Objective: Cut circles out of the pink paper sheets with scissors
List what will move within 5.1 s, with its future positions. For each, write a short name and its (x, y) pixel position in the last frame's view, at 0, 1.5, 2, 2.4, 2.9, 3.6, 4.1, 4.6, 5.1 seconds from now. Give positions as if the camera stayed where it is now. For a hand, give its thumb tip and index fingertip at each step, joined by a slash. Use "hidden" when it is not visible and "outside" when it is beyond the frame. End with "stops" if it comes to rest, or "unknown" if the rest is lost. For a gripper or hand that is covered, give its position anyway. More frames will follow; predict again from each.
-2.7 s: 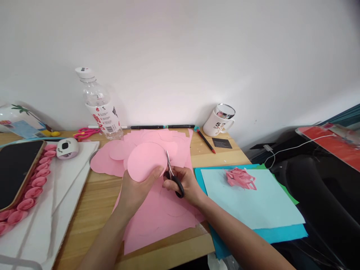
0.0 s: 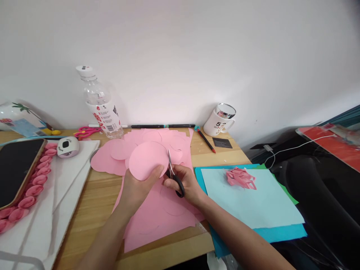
left hand: (162, 165)/(157, 159) (158, 163)/(154, 169) (159, 163)/(153, 162) (159, 166)/(154, 162) (159, 164)/(155, 166) (155, 163)/(151, 171) (151, 160)/(150, 163) (155, 162)/(154, 158) (155, 162)/(155, 162)
right hand: (161, 186)/(167, 181) (162, 183)/(165, 180) (161, 187)/(164, 177) (162, 187)/(168, 178) (163, 185)/(166, 179) (162, 182)/(165, 179) (162, 183)/(168, 183) (164, 182)/(169, 176) (166, 179)/(170, 177)

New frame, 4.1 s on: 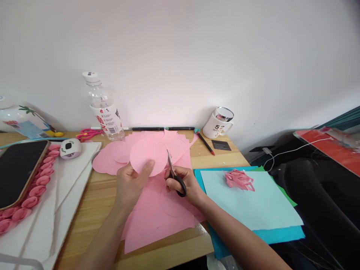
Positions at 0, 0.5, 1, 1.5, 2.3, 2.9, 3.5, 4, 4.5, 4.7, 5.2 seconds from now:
black-handled scissors: (173, 175) (175, 174) (176, 174) (176, 174) (179, 171) (176, 175) (197, 153) (226, 130) (213, 139) (217, 137) (173, 192)
pink paper circle: (148, 157) (154, 160) (153, 159) (153, 157) (153, 154) (124, 142) (110, 156) stops
curled pink paper offcut: hidden hidden hidden hidden (160, 183) (160, 172) (180, 147) (215, 116) (189, 132) (182, 135) hidden
scalloped pink sheet with a drawn circle: hidden hidden hidden hidden (177, 147) (177, 147) (160, 149) (181, 161) (159, 160) (160, 160) (148, 147)
left hand: (152, 161)/(151, 165) (156, 163)/(155, 159) (156, 163)/(156, 163) (153, 162)/(154, 162) (152, 161)/(151, 164) (120, 149)/(127, 158) (127, 156)/(121, 144) (162, 174)/(165, 153) (149, 158)/(150, 157) (153, 165)/(148, 163) (152, 161)/(150, 159)
right hand: (162, 183)/(168, 184) (165, 183)/(170, 177) (167, 179)/(170, 178) (166, 179)/(169, 178) (169, 173)/(174, 179) (163, 180)/(168, 166) (182, 152)/(187, 149) (216, 122)/(218, 119) (200, 133)/(200, 133) (210, 125)/(212, 129) (162, 207)/(163, 192)

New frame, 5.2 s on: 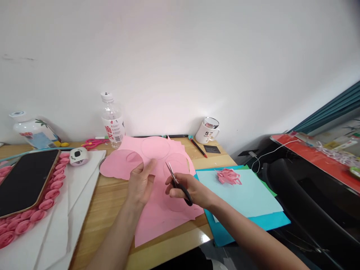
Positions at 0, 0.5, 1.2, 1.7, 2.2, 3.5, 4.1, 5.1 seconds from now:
black-handled scissors: (177, 184) (173, 171) (173, 173) (176, 171) (176, 171) (176, 171) (177, 170) (179, 170)
scalloped pink sheet with a drawn circle: (155, 149) (154, 152) (152, 157) (155, 160) (155, 161) (155, 161) (155, 160) (159, 159)
right hand: (169, 194)/(167, 186) (166, 179)/(171, 176) (163, 177)/(167, 175) (167, 176)/(171, 169) (168, 177)/(171, 172) (169, 174)/(172, 173) (168, 174)/(172, 173) (169, 174)/(174, 171)

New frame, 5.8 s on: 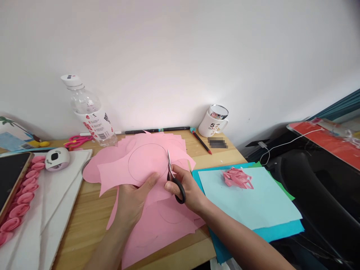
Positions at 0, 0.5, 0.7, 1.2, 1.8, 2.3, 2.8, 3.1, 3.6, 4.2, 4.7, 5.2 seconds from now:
scalloped pink sheet with a drawn circle: (147, 164) (146, 162) (147, 162) (147, 161) (150, 162) (150, 161) (149, 159) (153, 155) (150, 159) (148, 163) stops
left hand: (161, 172)/(153, 163) (159, 171)/(154, 170) (159, 171)/(153, 170) (157, 171)/(153, 178) (158, 175)/(141, 192) (156, 174)/(132, 190) (155, 172)/(133, 183) (136, 160)/(149, 161) unknown
right hand: (160, 187)/(167, 181) (159, 187)/(167, 182) (160, 187)/(166, 182) (161, 185)/(165, 179) (162, 184)/(168, 179) (163, 183)/(168, 177) (165, 181)/(168, 179) (165, 176)/(167, 177) (160, 182)/(165, 179) (156, 188)/(161, 188) (161, 185)/(163, 187) (158, 192)/(165, 186)

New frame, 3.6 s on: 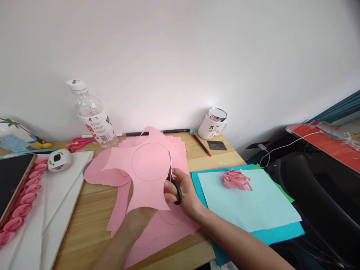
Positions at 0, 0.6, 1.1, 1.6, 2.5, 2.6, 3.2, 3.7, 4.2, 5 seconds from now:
scalloped pink sheet with a drawn circle: (150, 160) (148, 164) (149, 164) (148, 164) (150, 164) (150, 164) (149, 163) (146, 167) stops
right hand: (160, 182)/(165, 180) (156, 188)/(161, 189) (161, 186)/(163, 188) (158, 192)/(164, 187) (161, 185)/(169, 186) (161, 185)/(169, 187) (160, 186)/(163, 184) (159, 191)/(164, 188) (158, 197)/(163, 187) (157, 191)/(161, 187)

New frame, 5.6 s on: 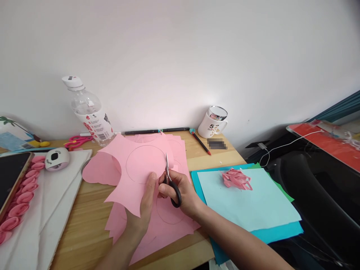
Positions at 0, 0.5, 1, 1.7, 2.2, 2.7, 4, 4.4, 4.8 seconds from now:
black-handled scissors: (169, 181) (169, 181) (168, 182) (166, 186) stops
scalloped pink sheet with a drawn circle: (145, 164) (144, 163) (143, 163) (141, 166) (142, 167) stops
right hand: (156, 189)/(162, 188) (156, 188)/(163, 191) (156, 189)/(164, 193) (152, 193)/(161, 196) (153, 199)/(163, 191) (153, 196)/(159, 192) (151, 199)/(159, 193) (152, 200)/(160, 192) (153, 197)/(161, 194)

